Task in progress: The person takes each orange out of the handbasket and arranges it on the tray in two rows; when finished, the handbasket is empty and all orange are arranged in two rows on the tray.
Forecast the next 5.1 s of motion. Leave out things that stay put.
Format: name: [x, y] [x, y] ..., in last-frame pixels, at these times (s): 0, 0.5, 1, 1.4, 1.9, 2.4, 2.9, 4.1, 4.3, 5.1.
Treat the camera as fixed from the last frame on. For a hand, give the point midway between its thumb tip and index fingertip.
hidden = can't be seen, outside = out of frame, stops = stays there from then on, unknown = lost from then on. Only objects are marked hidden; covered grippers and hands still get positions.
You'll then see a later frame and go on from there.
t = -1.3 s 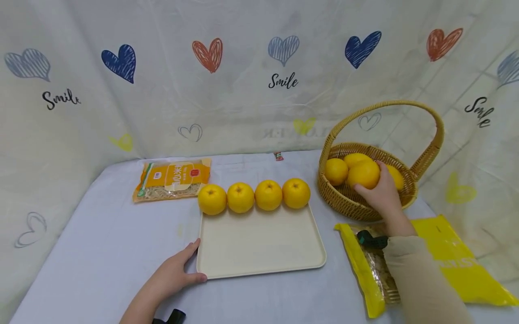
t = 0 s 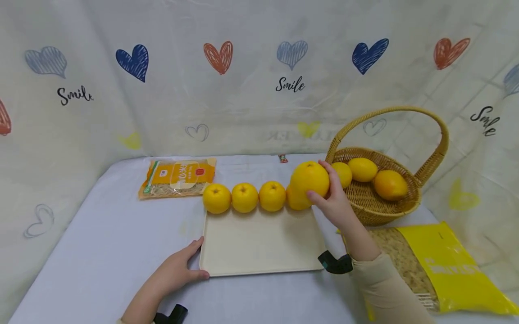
orange: [311, 182] [252, 209] [223, 222] [216, 225] stops
right hand: [320, 176] [259, 206] [229, 219] [223, 223] [221, 224] [223, 225] [255, 199] [347, 168] [346, 169] [347, 173]

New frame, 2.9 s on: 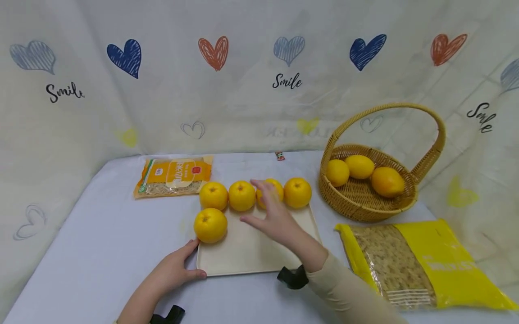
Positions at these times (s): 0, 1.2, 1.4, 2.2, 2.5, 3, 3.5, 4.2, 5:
orange: [337, 172] [338, 172] [337, 172] [337, 171] [337, 171] [347, 160] [350, 159] [326, 171] [280, 188]
right hand: [253, 198] [344, 165] [344, 167] [344, 170] [346, 168] [357, 157] [360, 155] [337, 162] [287, 182]

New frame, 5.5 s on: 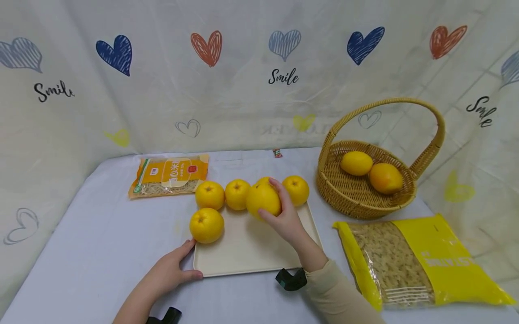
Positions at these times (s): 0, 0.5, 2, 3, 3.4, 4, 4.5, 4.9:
orange: [264, 201] [251, 214] [239, 221] stops
right hand: [270, 195] [258, 209] [246, 219] [379, 152] [400, 161] [391, 170] [389, 175] [387, 177]

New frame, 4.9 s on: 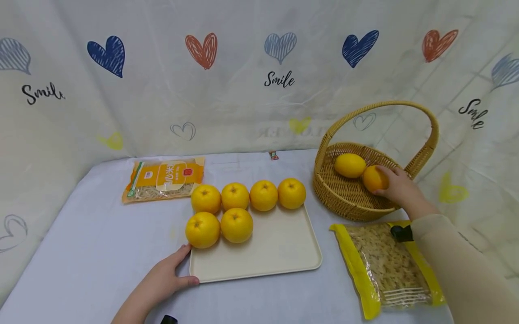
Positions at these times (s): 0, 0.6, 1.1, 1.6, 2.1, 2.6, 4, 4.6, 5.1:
darker orange: [376, 179] [375, 181] [377, 173] [361, 178] [334, 180] [314, 181] [292, 206] [283, 210] [281, 211]
right hand: [383, 179] [381, 179] [385, 170] [371, 175] [351, 174] [332, 177] [301, 205] [291, 209] [285, 207]

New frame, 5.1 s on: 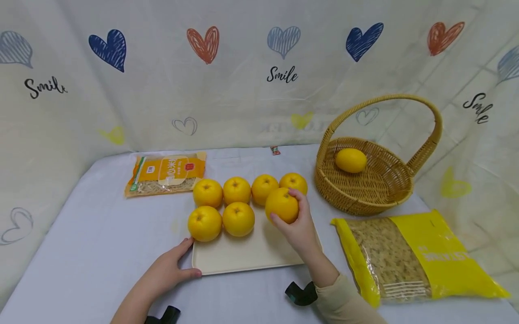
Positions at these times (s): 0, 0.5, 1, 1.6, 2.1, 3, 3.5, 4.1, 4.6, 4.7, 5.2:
darker orange: [282, 206] [274, 211] [270, 215] stops
right hand: [286, 202] [280, 209] [276, 213] [277, 211] [322, 177] [362, 163] [357, 162] [361, 167] stops

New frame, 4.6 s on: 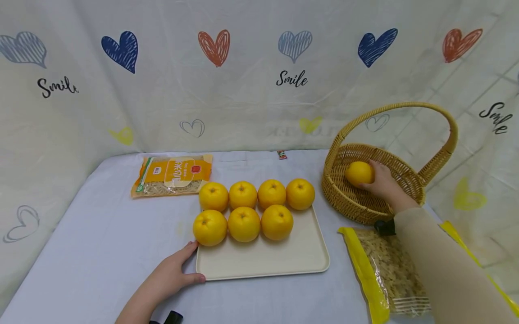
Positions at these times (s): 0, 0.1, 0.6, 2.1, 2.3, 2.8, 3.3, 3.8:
orange: [360, 175] [360, 174] [360, 175] [326, 207] [319, 214] [312, 223] stops
right hand: [372, 172] [371, 172] [372, 172] [334, 206] [327, 213] [321, 223] [317, 222] unknown

